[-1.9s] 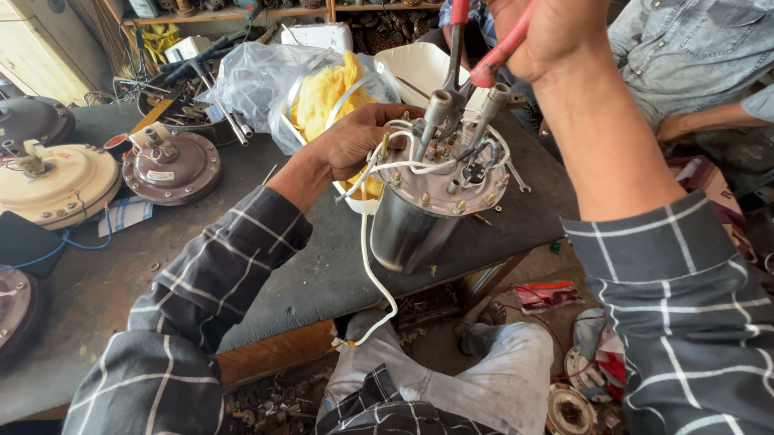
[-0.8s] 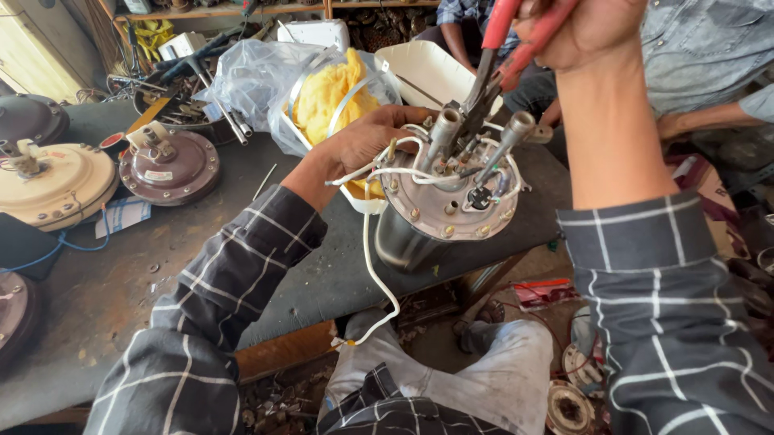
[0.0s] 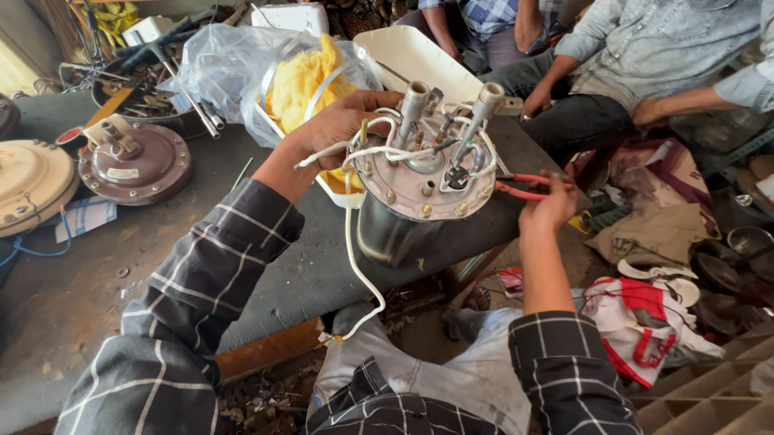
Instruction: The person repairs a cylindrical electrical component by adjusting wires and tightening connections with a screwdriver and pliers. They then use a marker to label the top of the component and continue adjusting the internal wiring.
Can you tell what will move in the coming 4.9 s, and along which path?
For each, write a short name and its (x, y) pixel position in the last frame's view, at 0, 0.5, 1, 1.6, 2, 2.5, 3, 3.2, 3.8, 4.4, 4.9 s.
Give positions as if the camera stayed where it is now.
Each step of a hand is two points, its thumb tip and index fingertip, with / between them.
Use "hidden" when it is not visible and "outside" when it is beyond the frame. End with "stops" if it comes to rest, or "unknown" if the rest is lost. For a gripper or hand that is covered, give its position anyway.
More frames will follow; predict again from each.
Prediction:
right hand: (561, 171)/(563, 170) (556, 118)/(556, 111) (428, 121)/(458, 101) (436, 124)/(446, 98) (438, 128)/(446, 102) (442, 126)/(448, 102) (441, 126)/(449, 97) (446, 120)/(442, 90) (444, 128)/(437, 95) (442, 124)/(433, 95) (438, 124)/(431, 102)

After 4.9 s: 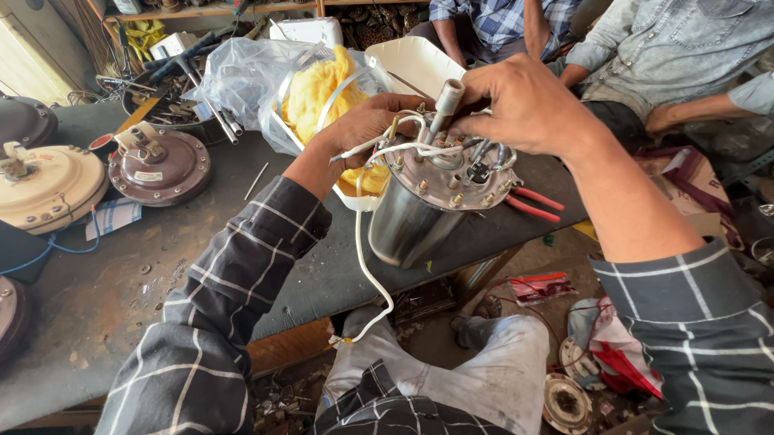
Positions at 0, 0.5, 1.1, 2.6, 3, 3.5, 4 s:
left hand: (420, 123)/(435, 109) (423, 120)/(437, 108) (422, 122)/(435, 109) (410, 134)/(428, 115) (407, 136)/(430, 117) (414, 133)/(433, 117) (418, 132)/(432, 117)
right hand: (451, 128)/(445, 106) (455, 131)/(448, 101) (453, 133)/(448, 102) (501, 84)/(499, 72) (454, 83)/(452, 70) (448, 123)/(433, 107) (440, 151)/(437, 123)

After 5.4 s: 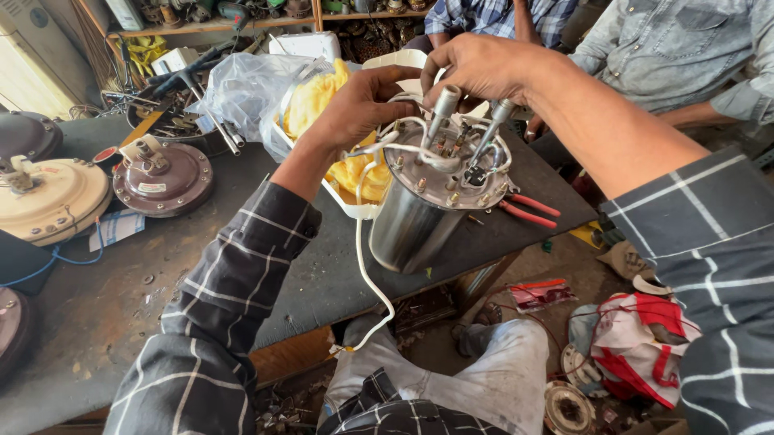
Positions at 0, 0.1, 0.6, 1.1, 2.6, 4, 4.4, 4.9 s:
red-handled pliers: (526, 209) (526, 209) (526, 209) (526, 209) (526, 209) (508, 200) (536, 168) (528, 134)
white wire harness with red indicator: (393, 139) (390, 138) (346, 117) (323, 92) (357, 95) stops
left hand: (411, 110)/(419, 73) (411, 108)/(419, 76) (382, 90)/(398, 81) (325, 54)/(336, 41) (449, 141)/(423, 45) (396, 152)/(414, 79) (405, 161)/(435, 81) (421, 165)/(460, 81)
right hand: (424, 105)/(424, 97) (424, 98)/(422, 92) (430, 76)/(425, 83) (447, 61)/(428, 66) (441, 47)/(424, 55) (520, 223)/(519, 190) (540, 179)/(544, 152) (554, 101)/(553, 99)

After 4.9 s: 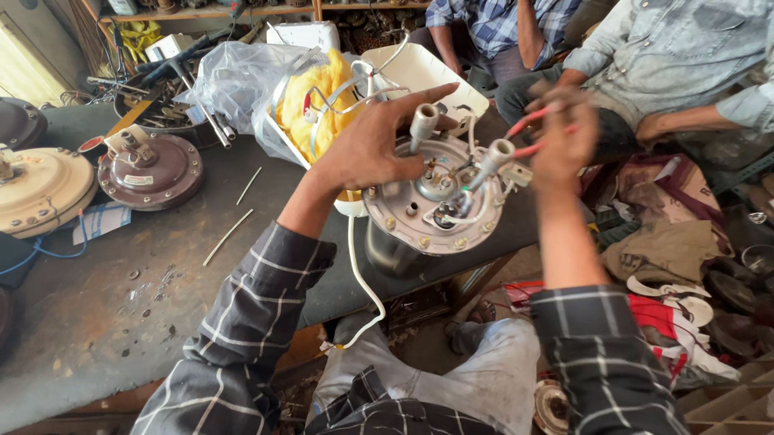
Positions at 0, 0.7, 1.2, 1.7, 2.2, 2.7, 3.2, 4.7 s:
steel cylindrical water heater tank: (426, 209) (439, 216) (439, 214) (441, 213) (442, 210) (443, 211) (438, 204) (438, 194)
red-handled pliers: (526, 133) (554, 109) (542, 114) (555, 118) (553, 106) (594, 81) (578, 196) (544, 217)
left hand: (416, 165)/(456, 78) (442, 176)/(489, 83) (439, 175)/(487, 87) (446, 174)/(491, 88) (440, 167)/(491, 85) (444, 168)/(500, 90) (444, 160)/(494, 90) (448, 145)/(492, 82)
right hand: (553, 99)/(552, 97) (675, 62)/(678, 33) (634, 65)/(609, 58) (687, 21)/(628, 42) outside/(646, 6) outside (629, 192)/(611, 180) (484, 159)/(472, 149)

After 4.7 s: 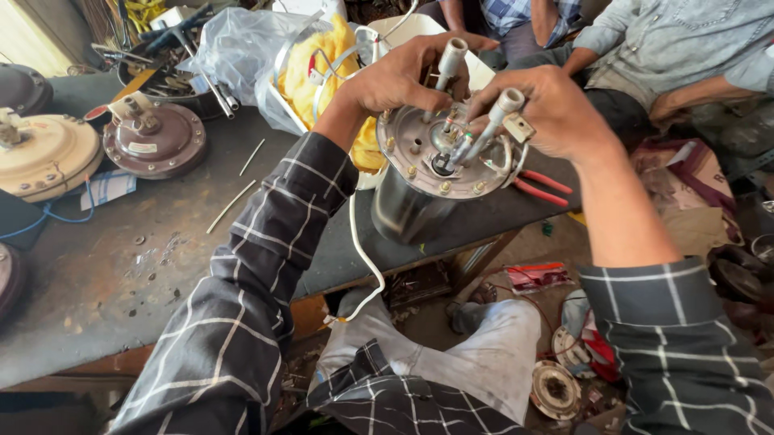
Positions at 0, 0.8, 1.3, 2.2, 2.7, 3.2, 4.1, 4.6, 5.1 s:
short looped white wire: (508, 157) (499, 158) (493, 156) (480, 163) (485, 166) (486, 166) (490, 172) stops
right hand: (482, 126)/(471, 116) (476, 128)/(459, 104) (471, 119)/(458, 101) (471, 131)/(462, 103) (480, 132)/(468, 101) (490, 132)/(476, 100) (478, 139)/(470, 107) (488, 129)/(479, 103) (493, 137)/(476, 113)

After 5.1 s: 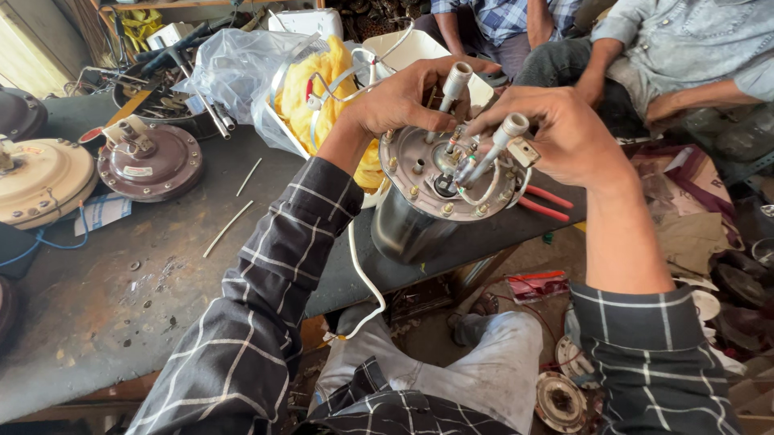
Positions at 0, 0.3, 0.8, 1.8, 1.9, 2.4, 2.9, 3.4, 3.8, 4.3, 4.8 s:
steel cylindrical water heater tank: (435, 185) (437, 187) (439, 187) (436, 189) (435, 188) (438, 200) (439, 194) (437, 196) (445, 200) (443, 204) (435, 204)
short looped white wire: (490, 187) (496, 184) (496, 187) (535, 154) (535, 153) (561, 147) (527, 31) (436, 65) hidden hidden hidden
left hand: (455, 135)/(498, 66) (455, 135)/(498, 67) (457, 136)/(499, 69) (453, 138)/(496, 67) (452, 139)/(495, 67) (452, 154)/(502, 85) (449, 148)/(490, 113) (451, 152)/(475, 125) (456, 150)/(466, 127) (458, 152)/(467, 130) (450, 153)/(456, 130)
right hand: (489, 154)/(472, 130) (496, 158)/(471, 132) (490, 163)/(475, 136) (517, 100)/(509, 90) (519, 102)/(511, 95) (554, 92)/(555, 86) outside (455, 65)/(453, 55) (509, 168)/(486, 149) (501, 169)/(483, 150) (478, 23)/(486, 2)

